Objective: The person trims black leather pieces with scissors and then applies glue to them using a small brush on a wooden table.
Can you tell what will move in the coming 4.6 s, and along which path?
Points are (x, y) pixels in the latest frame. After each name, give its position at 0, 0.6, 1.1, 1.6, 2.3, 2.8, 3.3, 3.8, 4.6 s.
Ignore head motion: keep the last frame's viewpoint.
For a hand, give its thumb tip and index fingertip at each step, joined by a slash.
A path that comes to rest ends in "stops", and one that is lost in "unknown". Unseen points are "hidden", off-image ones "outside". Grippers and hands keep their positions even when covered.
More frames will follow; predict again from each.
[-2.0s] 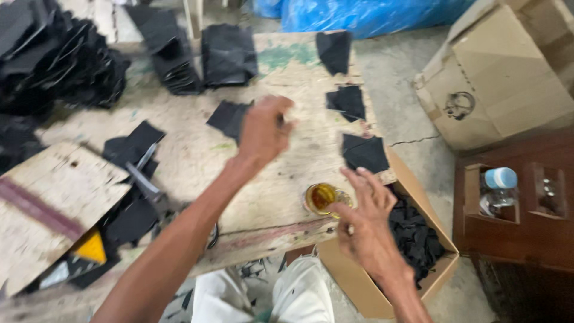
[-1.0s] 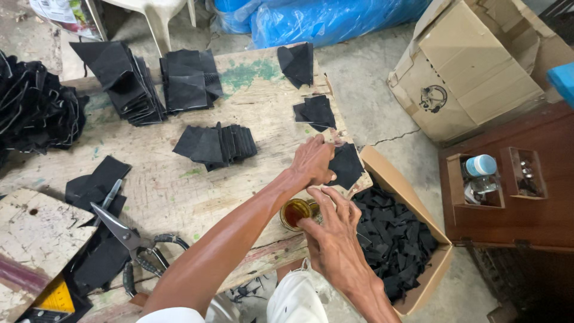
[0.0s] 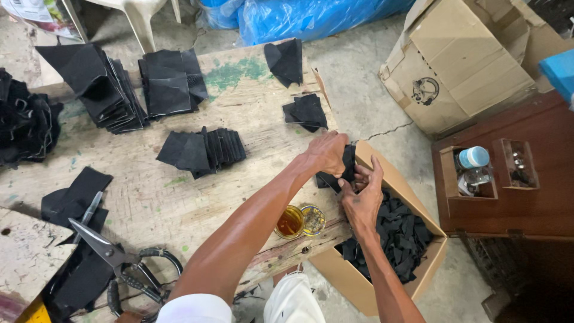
small stack of black leather pieces: (341, 170) (233, 183) (160, 234) stops
black leather piece: hidden hidden hidden (189, 223) (192, 270) (195, 296) (201, 302) (201, 304) (190, 288)
left hand: (338, 172)/(339, 147) (236, 189)/(240, 150) (189, 227)/(168, 199) (198, 234)/(181, 218) (203, 271)/(198, 257) (211, 300)/(204, 272) (217, 306)/(212, 274) (215, 308)/(212, 275) (208, 291)/(197, 261)
right hand: (340, 182)/(373, 157) (326, 227)/(317, 211) (305, 227)/(282, 223) (296, 229)/(277, 223) (292, 222)/(282, 217) (232, 290)/(230, 244) (233, 289)/(228, 252) (220, 312)/(219, 259) outside/(228, 298)

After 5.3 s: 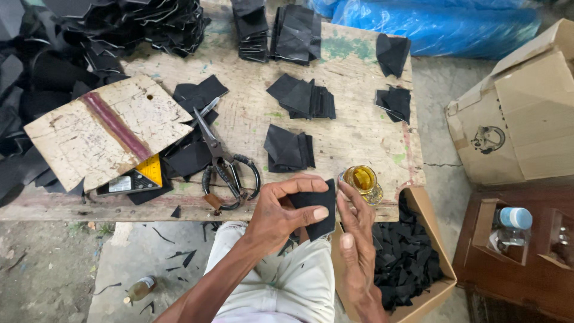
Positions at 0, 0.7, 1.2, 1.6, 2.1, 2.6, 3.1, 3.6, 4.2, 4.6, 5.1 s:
black leather piece: (315, 208) (313, 208) (294, 100) (298, 98) (290, 92) stops
black leather piece: hidden hidden hidden hidden hidden (289, 148) (291, 147) (292, 150) (292, 193) (304, 206) (315, 215)
left hand: (324, 215)/(326, 194) (323, 212)/(324, 190) (296, 100)/(294, 86) (302, 99)/(299, 86) (286, 143)/(290, 121) (289, 171)/(290, 154) (282, 163)/(291, 153) (284, 144)/(298, 130) (298, 183)/(298, 167) (318, 216)/(319, 190) (328, 227)/(332, 197)
right hand: (348, 236)/(339, 197) (337, 239)/(336, 203) (363, 238)/(362, 216) (381, 208)/(374, 183) (380, 203)/(360, 186) (388, 206)/(369, 191) (380, 207)/(365, 192) (376, 204)/(365, 193) (372, 195)/(371, 185) (372, 205)/(390, 177) (341, 222)/(349, 185)

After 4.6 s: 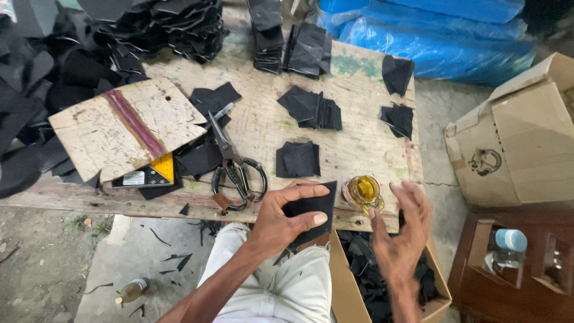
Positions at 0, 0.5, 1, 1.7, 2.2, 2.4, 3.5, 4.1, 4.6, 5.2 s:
black leather piece: (311, 211) (323, 219) (324, 218) (320, 211) (316, 206) (317, 206) (298, 152) (308, 110) (299, 108) (299, 108)
left hand: (324, 220)/(325, 197) (334, 231)/(338, 203) (336, 229)/(339, 203) (335, 222)/(335, 195) (330, 215)/(329, 188) (331, 215)/(329, 188) (306, 160)/(310, 142) (307, 114)/(305, 100) (304, 164)/(297, 135) (303, 170)/(305, 157)
right hand: (375, 214)/(393, 188) (346, 227)/(355, 193) (349, 232)/(354, 200) (342, 239)/(347, 218) (359, 250)/(355, 216) (347, 251)/(343, 213) (386, 211)/(382, 195) (386, 218)/(372, 204) (386, 213)/(372, 200) (381, 213)/(371, 201)

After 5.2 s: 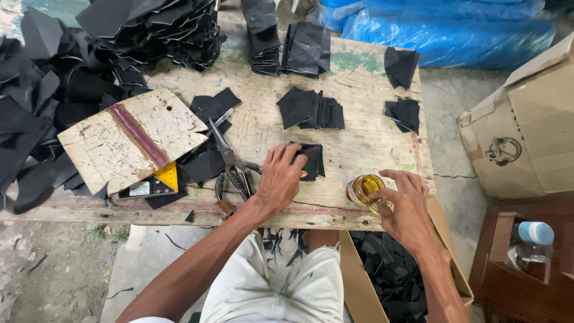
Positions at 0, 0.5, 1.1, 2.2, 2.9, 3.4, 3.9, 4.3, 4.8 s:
black leather piece: (300, 161) (305, 180) (324, 216) (321, 201) (316, 198) (328, 218) (313, 197) (295, 113) (294, 110)
left hand: (302, 171)/(303, 157) (308, 189)/(310, 170) (329, 228)/(333, 196) (330, 215)/(329, 183) (325, 207)/(321, 179) (333, 231)/(336, 201) (322, 210)/(319, 182) (297, 110)/(298, 94) (293, 110)/(292, 90)
right hand: (384, 209)/(372, 198) (377, 206)/(377, 197) (346, 221)/(352, 189) (343, 239)/(342, 210) (346, 243)/(343, 221) (355, 226)/(353, 187) (335, 256)/(337, 219) (387, 224)/(387, 204) (379, 223)/(360, 194)

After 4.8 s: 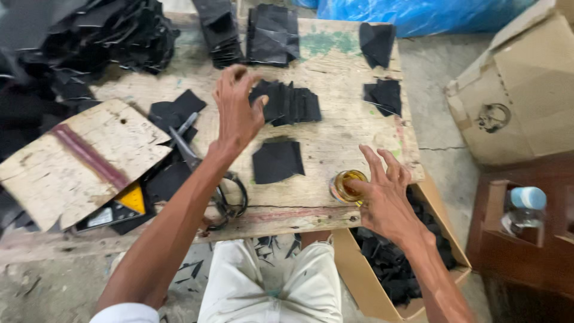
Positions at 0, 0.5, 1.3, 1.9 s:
black leather piece: (276, 161) (276, 161) (277, 163) (281, 171)
left hand: (264, 102)/(259, 80) (284, 176)/(276, 139) (279, 160)/(276, 151) (289, 158)/(294, 141)
right hand: (368, 213)/(345, 185) (380, 206)/(363, 194) (378, 205)/(361, 194) (348, 204)/(353, 170)

